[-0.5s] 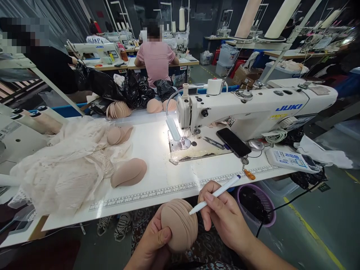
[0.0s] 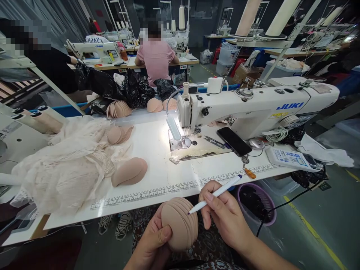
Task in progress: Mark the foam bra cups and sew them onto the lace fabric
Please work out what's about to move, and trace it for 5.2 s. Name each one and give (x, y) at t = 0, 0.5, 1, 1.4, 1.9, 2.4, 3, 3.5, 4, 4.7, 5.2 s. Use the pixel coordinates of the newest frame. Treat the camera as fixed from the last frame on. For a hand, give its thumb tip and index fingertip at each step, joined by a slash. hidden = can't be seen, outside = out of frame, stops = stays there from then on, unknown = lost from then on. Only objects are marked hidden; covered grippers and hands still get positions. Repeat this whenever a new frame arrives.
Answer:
stack of beige foam bra cups: (180, 224) (179, 223) (179, 224) (179, 225) (179, 226) (180, 226) (180, 225) (179, 215) (173, 201) (178, 213) (178, 215)
white marking pen: (215, 194) (221, 190) (218, 188) (218, 191) (216, 194) (215, 201) (214, 202) (204, 213) (213, 206) (209, 183) (212, 188)
left hand: (170, 227)/(180, 202) (170, 227)/(177, 201) (169, 228)/(178, 202) (169, 229)/(178, 203) (170, 229)/(178, 203) (170, 229)/(182, 207) (171, 228)/(180, 204) (178, 226)/(163, 184) (157, 196)/(164, 178) (173, 227)/(171, 186) (173, 229)/(177, 192)
right hand: (206, 191)/(204, 204) (212, 187)/(209, 200) (209, 184)/(208, 197) (209, 187)/(208, 202) (207, 192)/(205, 205) (205, 198)/(202, 211) (202, 202)/(199, 215) (186, 221)/(185, 198) (199, 198)/(196, 187) (204, 178)/(203, 190) (206, 184)/(206, 196)

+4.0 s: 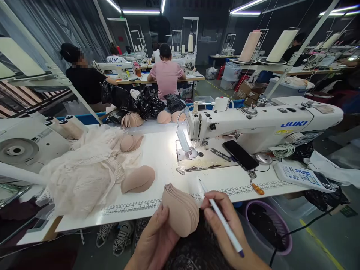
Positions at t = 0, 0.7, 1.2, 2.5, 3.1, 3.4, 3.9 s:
stack of beige foam bra cups: (181, 211) (188, 223) (188, 224) (186, 225) (184, 225) (144, 172) (127, 139)
white marking pen: (222, 218) (218, 195) (221, 199) (216, 204) (213, 211) (221, 185) (221, 182)
left hand: (166, 205)/(172, 187) (182, 237)/(179, 196) (183, 239)/(185, 202) (183, 239)/(185, 204) (183, 239)/(186, 205) (148, 177)/(147, 158) (137, 154)/(132, 143)
right hand: (207, 209)/(204, 198) (213, 189)/(211, 201) (215, 195)/(214, 208) (209, 200)/(208, 213) (206, 209)/(205, 225) (214, 183)/(213, 192) (214, 180)/(212, 187)

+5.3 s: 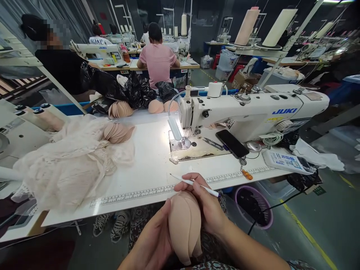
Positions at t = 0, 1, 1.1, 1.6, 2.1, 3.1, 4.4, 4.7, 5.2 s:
stack of beige foam bra cups: (185, 226) (178, 221) (177, 219) stops
white marking pen: (195, 185) (213, 195) (219, 188) (212, 193) (215, 194) (210, 197) (212, 202) (210, 204) (210, 204)
left hand: (172, 199)/(187, 195) (162, 201)/(173, 193) (159, 203)/(169, 193) (161, 201)/(169, 195) (162, 201)/(171, 196) (163, 199)/(175, 194) (162, 201)/(174, 194) (163, 201)/(176, 194) (164, 201)/(176, 196)
right hand: (192, 183)/(183, 181) (200, 194)/(196, 183) (208, 186)/(202, 186) (206, 188)/(201, 198) (207, 190)/(202, 199) (202, 195)/(197, 203) (203, 200)/(198, 208) (199, 204)/(194, 210) (197, 204)/(192, 210)

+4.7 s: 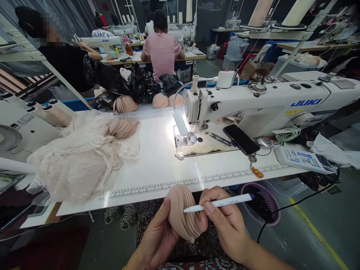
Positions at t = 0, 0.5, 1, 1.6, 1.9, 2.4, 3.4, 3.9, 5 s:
stack of beige foam bra cups: (184, 213) (185, 214) (180, 215) (177, 197) (174, 198) (176, 201) stops
white marking pen: (218, 203) (218, 203) (201, 202) (212, 207) (225, 180) (226, 182) (222, 189) (220, 191) (218, 192)
left hand: (169, 197)/(181, 190) (170, 198)/(182, 192) (187, 223)/(174, 184) (164, 190)/(174, 176) (162, 200)/(166, 177) (168, 204)/(171, 180) (170, 203)/(176, 180) (170, 202)/(177, 181) (171, 201)/(179, 187)
right hand: (207, 202)/(201, 209) (205, 202)/(199, 208) (190, 207)/(188, 193) (198, 202)/(199, 188) (219, 175)/(210, 182) (220, 176)/(211, 187) (215, 185)/(206, 196) (211, 188)/(203, 200) (210, 188)/(200, 199)

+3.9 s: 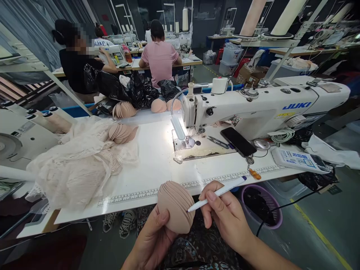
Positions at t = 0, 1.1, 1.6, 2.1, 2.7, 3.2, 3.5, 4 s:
stack of beige foam bra cups: (176, 207) (176, 205) (177, 204) (151, 129) stops
white marking pen: (217, 194) (215, 195) (213, 195) (231, 181) (275, 173) (305, 172) (324, 188) (279, 161)
purple pen cap: hidden hidden hidden hidden hidden (244, 150) (269, 163) (251, 157)
left hand: (169, 206)/(176, 185) (170, 206)/(177, 191) (170, 204)/(178, 189) (158, 134)/(150, 129) (229, 143)/(231, 148) (249, 143)/(243, 145) (281, 157)/(260, 160) (262, 155)/(247, 155)
right hand: (208, 191)/(201, 203) (207, 191)/(199, 203) (207, 189)/(199, 202) (230, 172)/(220, 182) (273, 166)/(254, 171) (297, 165)/(274, 165) (304, 178)/(288, 173) (278, 153)/(262, 157)

